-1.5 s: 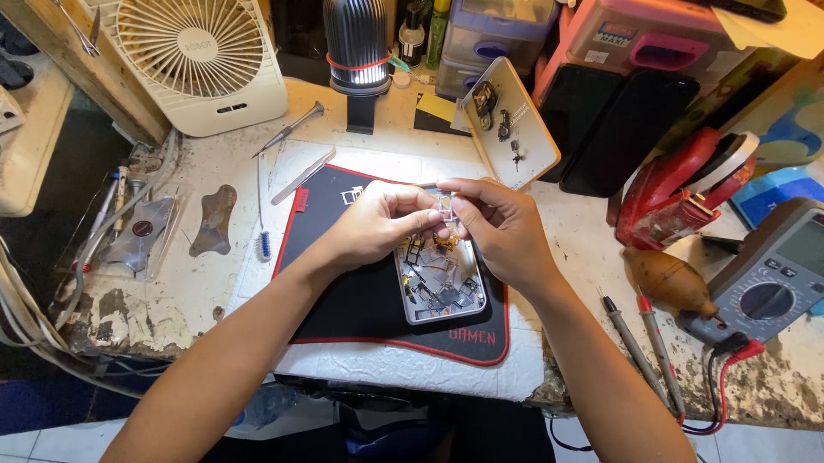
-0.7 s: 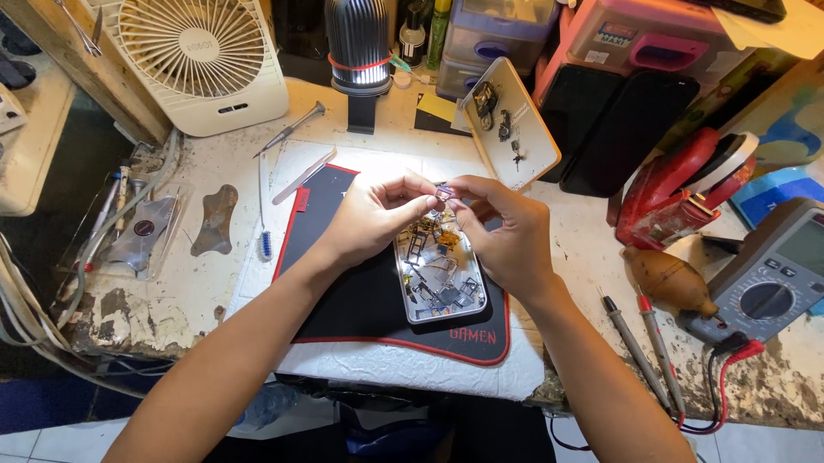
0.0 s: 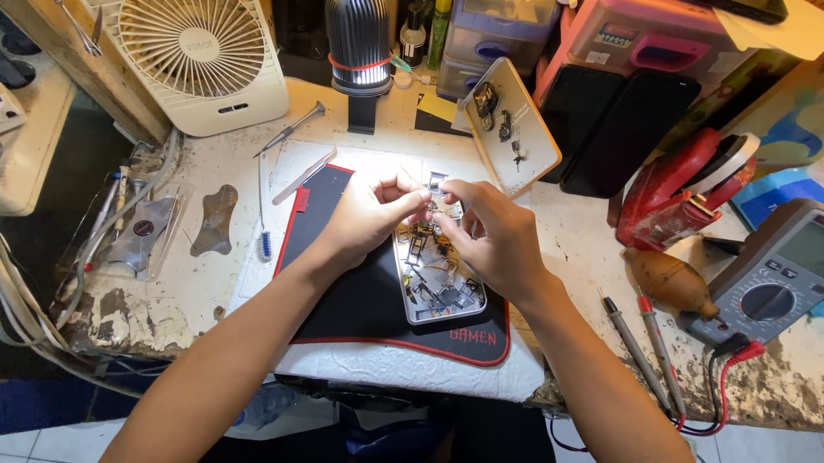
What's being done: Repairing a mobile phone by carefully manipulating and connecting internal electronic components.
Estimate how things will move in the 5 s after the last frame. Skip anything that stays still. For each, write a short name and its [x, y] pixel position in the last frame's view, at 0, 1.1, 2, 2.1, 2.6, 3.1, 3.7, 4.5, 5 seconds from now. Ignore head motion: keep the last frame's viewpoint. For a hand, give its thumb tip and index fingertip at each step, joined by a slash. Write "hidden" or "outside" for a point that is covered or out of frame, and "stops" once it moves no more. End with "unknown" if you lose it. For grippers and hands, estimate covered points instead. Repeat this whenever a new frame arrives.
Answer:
small silver SIM card tray: [436, 192] [437, 210] [440, 209] [446, 207] [443, 195] [441, 195] [437, 197] [443, 192] [442, 192]
left hand: [430, 193]/[432, 195] [435, 204]/[439, 216] [436, 203]/[441, 214] [435, 202]/[441, 211] [432, 198]/[439, 209] [431, 199]/[435, 201] [426, 196]/[442, 195] [433, 202]/[439, 202] [433, 201]/[436, 207]
right hand: [440, 213]/[444, 189] [441, 219]/[441, 213] [439, 219]/[438, 207] [443, 217]/[448, 191] [444, 214]/[444, 175] stops

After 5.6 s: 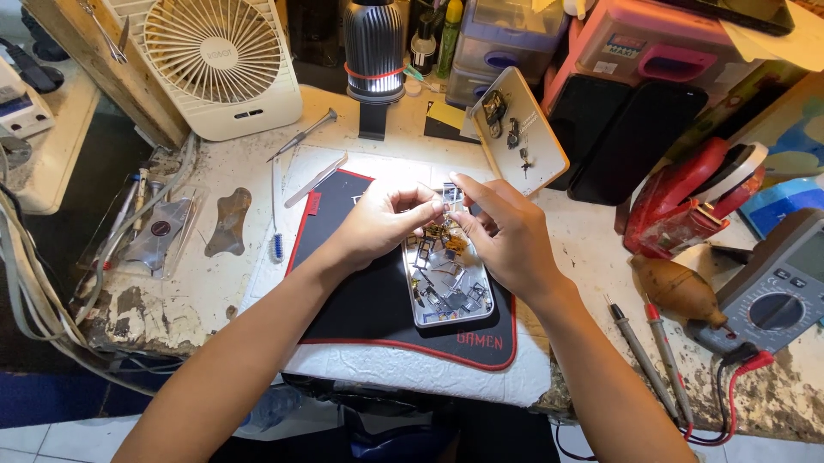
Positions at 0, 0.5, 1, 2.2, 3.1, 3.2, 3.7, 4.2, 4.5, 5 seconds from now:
small silver SIM card tray: [452, 197] [452, 197] [454, 197] [452, 211] [451, 217] [450, 218] [451, 219] [451, 220] [451, 219] [450, 203]
right hand: [458, 213]/[455, 178] [456, 214]/[455, 176] [454, 214]/[459, 179] [447, 224]/[450, 185] [446, 229]/[445, 197] [445, 228]/[445, 197] [446, 229]/[446, 202] [448, 230]/[446, 203] [454, 230]/[441, 196] [463, 204]/[457, 182]

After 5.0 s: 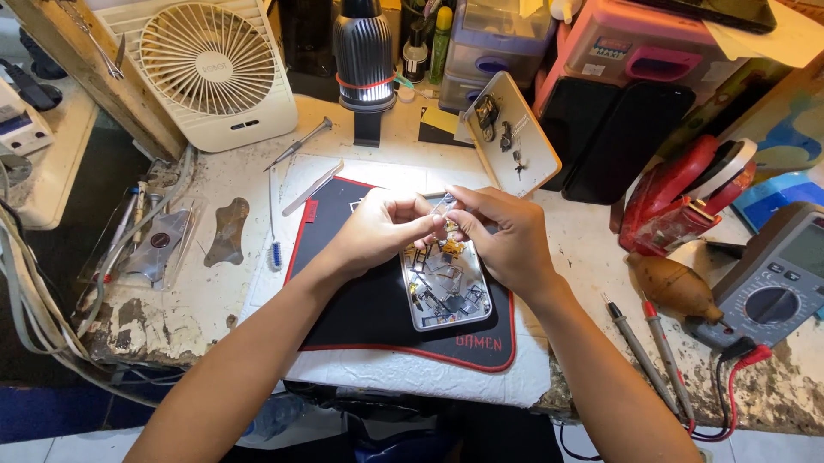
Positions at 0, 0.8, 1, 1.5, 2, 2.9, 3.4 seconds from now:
left hand: [445, 222]/[447, 227] [443, 218]/[449, 224] [442, 223]/[448, 229] [443, 223]/[448, 232] [450, 224]/[453, 234] [439, 219]/[443, 229] [435, 241]/[402, 248]
right hand: [457, 208]/[451, 186] [454, 216]/[450, 184] [449, 219]/[447, 185] [450, 220]/[447, 187] [466, 199]/[438, 191] [467, 198]/[439, 191] [505, 178]/[480, 187]

